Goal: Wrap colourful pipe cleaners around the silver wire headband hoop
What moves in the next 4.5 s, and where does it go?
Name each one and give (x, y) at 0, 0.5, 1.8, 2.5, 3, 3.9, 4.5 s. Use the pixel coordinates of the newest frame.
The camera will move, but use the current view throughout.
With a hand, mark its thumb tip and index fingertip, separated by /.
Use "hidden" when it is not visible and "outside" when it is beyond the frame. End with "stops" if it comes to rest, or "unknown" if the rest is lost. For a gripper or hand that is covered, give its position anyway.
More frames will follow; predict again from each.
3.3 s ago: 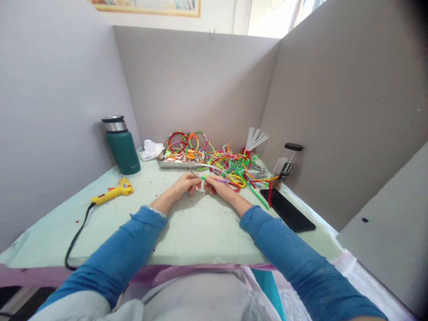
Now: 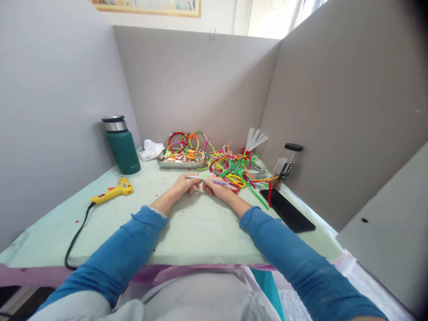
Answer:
left hand: (202, 179)/(198, 185) (202, 179)/(199, 182) (203, 179)/(202, 178) (203, 179)/(202, 178) (203, 177)/(201, 178) (203, 177)/(199, 180) (199, 174)/(196, 177)

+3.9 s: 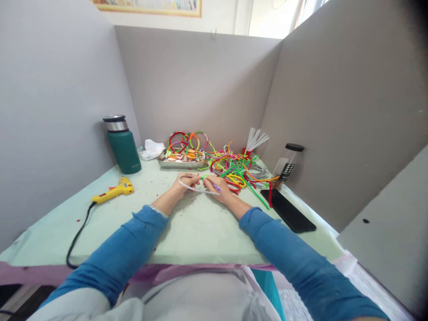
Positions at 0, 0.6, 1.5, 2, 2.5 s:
silver wire headband with green and purple wrapping: (201, 184) (201, 181) (200, 181) (198, 189) (199, 196)
left hand: (204, 177)/(199, 180) (199, 173)/(197, 177) (203, 173)/(199, 175) (187, 177)/(188, 172) (130, 137)/(109, 131)
right hand: (204, 181)/(205, 188) (206, 179)/(206, 182) (202, 180)/(201, 180) (207, 180)/(206, 182) (200, 154)/(202, 159)

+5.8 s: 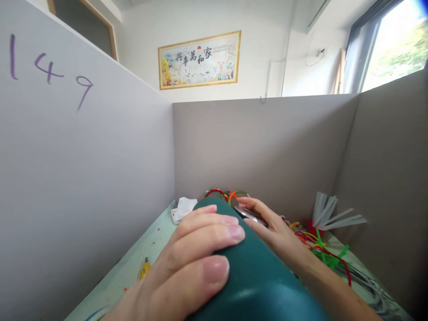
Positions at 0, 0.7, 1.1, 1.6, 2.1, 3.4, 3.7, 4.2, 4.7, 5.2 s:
teal insulated bottle: hidden hidden hidden hidden (201, 239) (157, 215) stops
steel bottle lid with black rim: (249, 214) hidden hidden (264, 211) (228, 208) (154, 186) stops
right hand: (243, 218)/(236, 203) (256, 227)/(249, 209) (259, 227)/(250, 208) (267, 213)/(253, 197) (218, 233)/(207, 196) (232, 249)/(232, 251) (260, 306)/(263, 309) outside (274, 320)/(265, 312) (273, 317)/(267, 312)

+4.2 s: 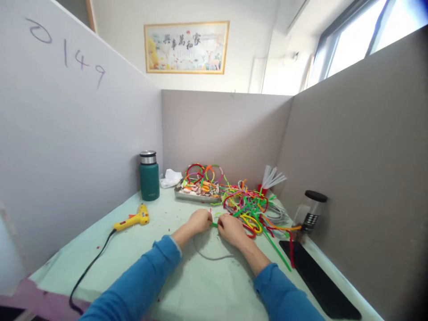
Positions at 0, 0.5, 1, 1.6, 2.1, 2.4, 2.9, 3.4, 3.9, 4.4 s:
left hand: (209, 222)/(212, 224) (215, 209)/(212, 218) (214, 214)/(212, 214) (213, 213)/(216, 213) (214, 210)/(213, 210) (216, 214)/(214, 215) (212, 215)/(211, 213) (216, 214)/(213, 214) stops
right hand: (222, 223)/(220, 224) (220, 217)/(217, 216) (220, 216)/(218, 217) (222, 214)/(219, 218) (220, 214)/(218, 217) stops

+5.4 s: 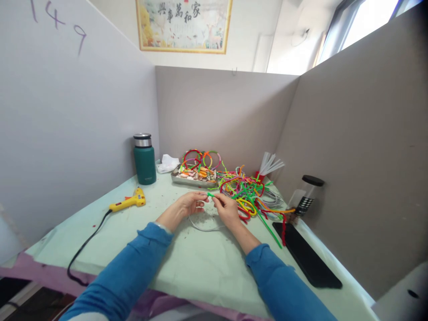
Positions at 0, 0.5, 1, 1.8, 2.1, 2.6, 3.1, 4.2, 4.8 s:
silver wire headband with green and purple wrapping: (208, 210) (208, 211) (207, 217) (209, 227) (209, 223) (211, 215) (208, 220) (209, 216) (207, 217)
left hand: (209, 198)/(208, 196) (206, 198)/(205, 197) (207, 195)/(206, 198) (206, 205)/(204, 207) (204, 204)/(204, 206) (210, 200)/(209, 200) (207, 198)/(207, 204) (207, 192)/(205, 198) (205, 201)/(205, 202)
right hand: (215, 198)/(210, 197) (213, 199)/(210, 201) (212, 201)/(209, 203) (210, 209)/(210, 216) (211, 208)/(210, 214) (213, 201)/(210, 204) (210, 203)/(205, 203) (213, 201)/(209, 202) (211, 201)/(209, 205)

